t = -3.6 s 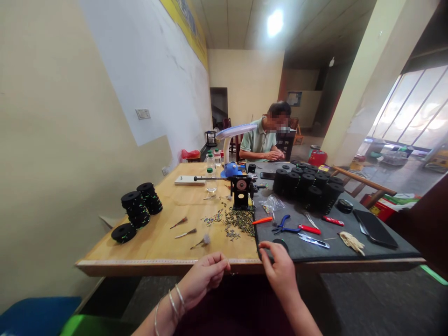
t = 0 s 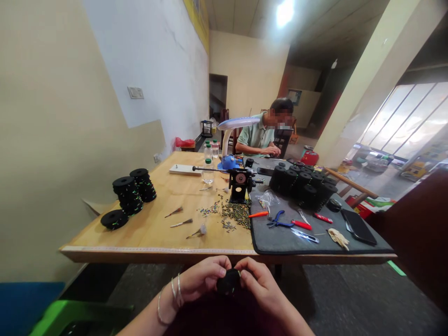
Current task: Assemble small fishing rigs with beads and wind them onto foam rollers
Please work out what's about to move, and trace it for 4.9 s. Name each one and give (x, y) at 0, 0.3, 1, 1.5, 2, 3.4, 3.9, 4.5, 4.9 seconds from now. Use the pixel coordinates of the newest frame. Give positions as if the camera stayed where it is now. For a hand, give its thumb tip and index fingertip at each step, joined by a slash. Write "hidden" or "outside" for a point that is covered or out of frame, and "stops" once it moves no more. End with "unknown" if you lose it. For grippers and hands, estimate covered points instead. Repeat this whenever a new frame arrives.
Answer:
black foam roller: (227, 282) (230, 280) (229, 268) (236, 277) (232, 275) (238, 270) (239, 274) stops
thin fishing line rig with beads: (232, 288) hidden hidden hidden (239, 274) (242, 265) stops
left hand: (226, 277)/(230, 273) (227, 274)/(229, 271) (241, 272)/(236, 268) (240, 276)/(236, 274) (233, 269)/(236, 261) (241, 270)/(240, 260) (244, 271)/(242, 264) stops
right hand: (241, 273)/(236, 275) (237, 278)/(234, 279) (240, 275)/(238, 279) (236, 280)/(234, 278) (242, 271)/(245, 283) (248, 267)/(241, 266) (247, 266)/(242, 271) (246, 266)/(242, 270) (246, 265)/(245, 272)

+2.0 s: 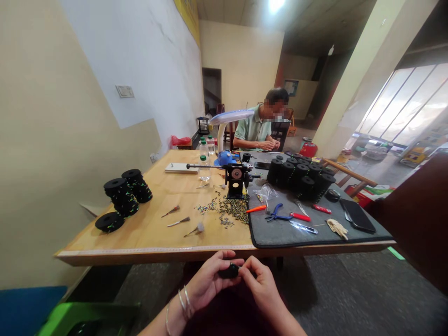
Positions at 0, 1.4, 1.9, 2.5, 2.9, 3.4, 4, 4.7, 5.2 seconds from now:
black foam roller: (229, 271) (235, 266) (236, 269) (236, 271) (238, 271) (237, 269) (240, 271) (242, 272) (244, 270)
thin fishing line rig with beads: (237, 270) (240, 260) (242, 261) (240, 264) (241, 261) (241, 260) (243, 265) (244, 270) (245, 269)
left hand: (230, 265)/(233, 257) (239, 266)/(238, 256) (242, 266)/(240, 259) (238, 267)/(237, 260) (241, 267)/(238, 260) (241, 267)/(240, 260) (245, 270)/(240, 262) stops
right hand: (240, 266)/(244, 278) (245, 262)/(238, 261) (244, 262)/(240, 266) (244, 261)/(240, 265) (244, 260)/(243, 267) (244, 263)/(241, 269) (245, 261)/(242, 267) (247, 262)/(244, 268) (251, 259)/(245, 263)

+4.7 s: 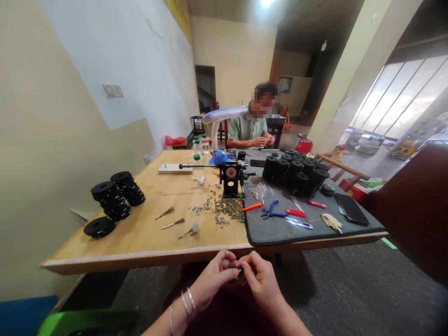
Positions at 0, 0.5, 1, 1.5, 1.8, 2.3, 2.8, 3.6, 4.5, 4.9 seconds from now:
black foam roller: (238, 272) (240, 269) (237, 271) (234, 278) (232, 280) (231, 278) (220, 269) (187, 274) (189, 271) (200, 263)
thin fishing line rig with beads: (239, 270) (240, 268) (239, 272) (234, 281) hidden hidden hidden hidden hidden hidden
left hand: (240, 272)/(235, 263) (239, 270)/(233, 263) (238, 273)/(233, 263) (238, 272)/(236, 265) (237, 278)/(235, 267) (232, 278)/(230, 265) (219, 274)/(217, 261) (188, 275)/(185, 266) (190, 267)/(186, 262) (203, 267)/(201, 256)
right hand: (242, 261)/(239, 268) (246, 258)/(241, 263) (242, 261)/(240, 268) (239, 262)/(238, 271) (236, 263)/(237, 273) (236, 258)/(236, 267) (236, 243)/(236, 245) (204, 213)/(202, 213) (208, 212)/(205, 215) (210, 258)/(211, 261)

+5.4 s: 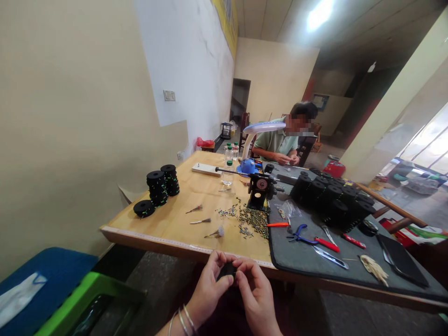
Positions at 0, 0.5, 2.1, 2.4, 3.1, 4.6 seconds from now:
black foam roller: (227, 273) (226, 273) hidden hidden (247, 279) (197, 259)

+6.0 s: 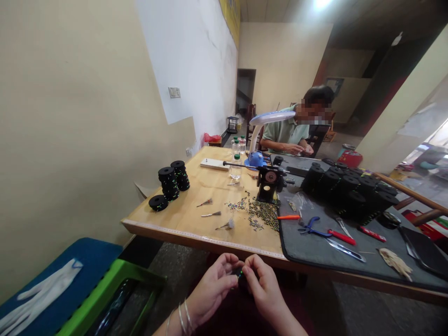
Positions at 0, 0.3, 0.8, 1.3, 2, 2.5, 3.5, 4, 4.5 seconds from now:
thin fishing line rig with beads: (239, 275) (239, 275) (241, 273) (243, 275) (245, 278) stops
left hand: (238, 281)/(237, 263) (239, 281)/(240, 266) (243, 278)/(240, 265) (243, 283)/(236, 273) (241, 282)/(237, 276) (241, 285)/(238, 280) (242, 282)/(237, 276) (244, 285)/(238, 278) (249, 286)/(239, 277)
right hand: (243, 266)/(247, 277) (243, 267)/(247, 278) (244, 268)/(245, 279) (245, 268)/(244, 278) (248, 277)/(248, 283) (248, 280)/(248, 286) (251, 271)/(249, 273) (249, 273)/(252, 281) (249, 269)/(252, 281)

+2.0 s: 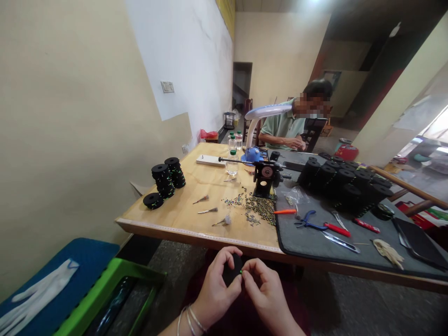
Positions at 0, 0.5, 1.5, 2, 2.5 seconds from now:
right hand: (243, 271)/(243, 278) (244, 275)/(244, 280) (246, 265)/(244, 268) (244, 268)/(248, 276) (244, 264)/(248, 276)

